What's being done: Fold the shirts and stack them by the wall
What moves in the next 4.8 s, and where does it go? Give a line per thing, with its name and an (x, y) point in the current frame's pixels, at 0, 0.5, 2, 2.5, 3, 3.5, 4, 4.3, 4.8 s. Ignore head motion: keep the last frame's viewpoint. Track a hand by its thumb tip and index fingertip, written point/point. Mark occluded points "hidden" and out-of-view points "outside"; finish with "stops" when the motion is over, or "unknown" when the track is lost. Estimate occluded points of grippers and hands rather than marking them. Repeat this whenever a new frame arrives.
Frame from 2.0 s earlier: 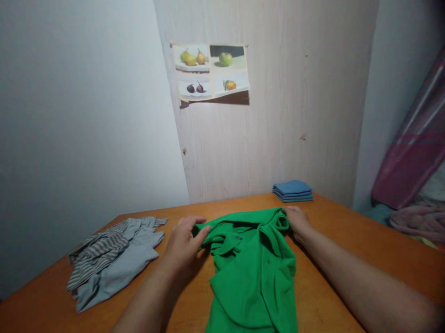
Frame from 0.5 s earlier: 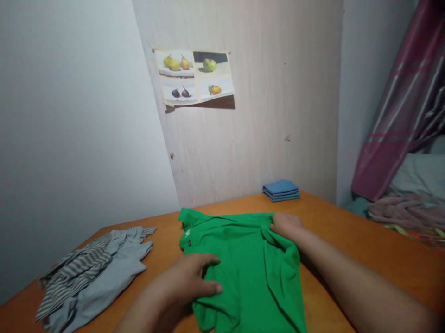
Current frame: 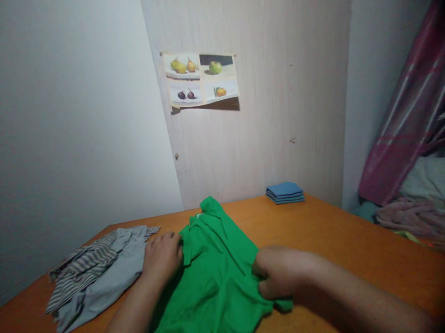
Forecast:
green polo shirt: (214, 277) (232, 297) (237, 290) (244, 293) (244, 297) (242, 295) (238, 285) (237, 300) (236, 297)
left hand: (179, 246)/(182, 243) (228, 292)/(232, 276) (151, 233)/(152, 231) (191, 251)/(195, 231) (184, 255)/(187, 252) (189, 242)/(178, 260) (172, 228)/(175, 228) (174, 232)/(174, 243) (167, 245)/(168, 244)
right hand: (266, 292)/(269, 292) (242, 240)/(249, 249) (288, 210)/(284, 210) (269, 227)/(259, 212) (269, 230)/(267, 231) (261, 229)/(264, 230) (261, 220)/(262, 219) (251, 236)/(258, 244) (268, 241)/(271, 243)

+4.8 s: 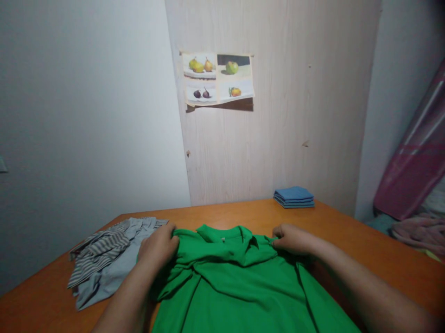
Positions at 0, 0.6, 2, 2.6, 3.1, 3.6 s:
green polo shirt: (240, 294) (246, 298) (246, 302) (249, 307) (249, 302) (237, 290)
left hand: (175, 237)/(176, 236) (182, 239)/(182, 236) (217, 247)/(211, 253) (211, 253)/(222, 238) (211, 251)/(216, 244) (193, 222)/(196, 221)
right hand: (275, 243)/(277, 246) (270, 226)/(279, 231) (252, 243)/(256, 249) (254, 236)/(257, 240) (243, 238)/(249, 233) (239, 209)/(239, 212)

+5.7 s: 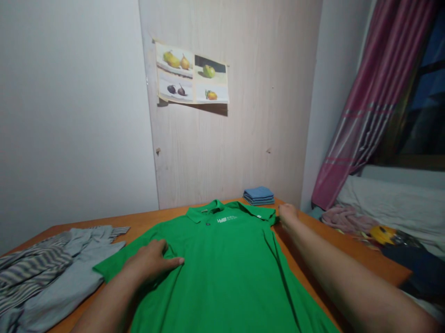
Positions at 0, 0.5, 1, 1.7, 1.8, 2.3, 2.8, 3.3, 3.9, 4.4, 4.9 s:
green polo shirt: (226, 273) (226, 271) (225, 270) (216, 278) (215, 277) (216, 278) (214, 276) (220, 272) (206, 264) (212, 273) (210, 284)
left hand: (181, 260)/(166, 255) (180, 261)/(166, 255) (178, 263)/(166, 257) (147, 253)/(153, 251) (142, 246)/(147, 245) (119, 268)/(107, 269) (95, 231)/(82, 222) (180, 263)/(162, 251) (179, 239)/(165, 230) (172, 260)/(165, 246) (182, 289)/(173, 270)
right hand: (272, 203)/(272, 204) (264, 220)/(266, 219) (262, 203)/(261, 204) (241, 237)/(242, 228) (241, 237)/(242, 228) (240, 237)/(241, 228) (240, 238)/(241, 228) (240, 237)/(241, 227) (231, 225)/(235, 218) (239, 236)/(239, 227) (237, 290)/(230, 271)

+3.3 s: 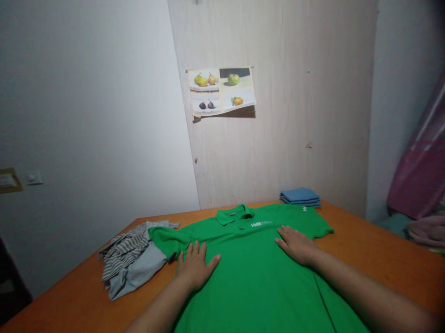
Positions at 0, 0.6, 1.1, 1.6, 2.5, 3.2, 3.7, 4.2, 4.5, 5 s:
green polo shirt: (256, 273) (242, 262) (247, 271) (245, 281) (258, 303) (266, 315) (260, 305) (264, 307) (270, 315) (267, 304)
left hand: (218, 257)/(204, 244) (217, 236)/(206, 226) (212, 253)/(206, 240) (221, 279)/(213, 262) (188, 322)/(186, 299) outside outside outside outside (216, 331)/(209, 300)
right hand: (275, 240)/(277, 231) (265, 228)/(270, 220) (274, 239)/(274, 231) (272, 293)/(265, 273) (384, 307)/(380, 300) (399, 328)/(370, 297) (382, 329)/(362, 300) (357, 323)/(356, 322) outside (320, 300)/(313, 274)

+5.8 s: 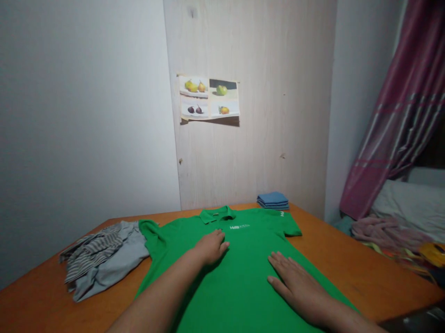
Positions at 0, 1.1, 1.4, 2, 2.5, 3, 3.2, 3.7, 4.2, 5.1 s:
green polo shirt: (238, 273) (229, 255) (225, 250) (228, 253) (228, 249) (227, 249) (227, 251) (227, 250) (227, 249) (228, 256)
right hand: (269, 281)/(268, 260) (215, 216)/(217, 216) unknown

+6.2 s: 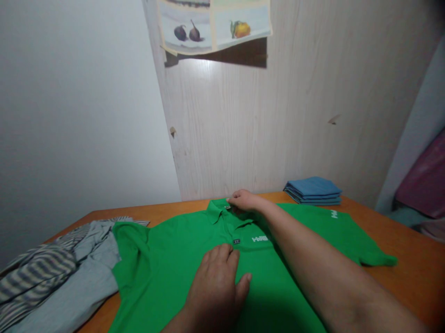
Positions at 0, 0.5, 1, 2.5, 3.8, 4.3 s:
left hand: (246, 275)/(242, 257) (247, 275)/(243, 262) (248, 276)/(243, 261) (248, 275)/(238, 257) (248, 275)/(234, 269) (250, 276)/(245, 254)
right hand: (226, 202)/(230, 209) (223, 232)/(235, 224) (231, 248)/(237, 236) unknown

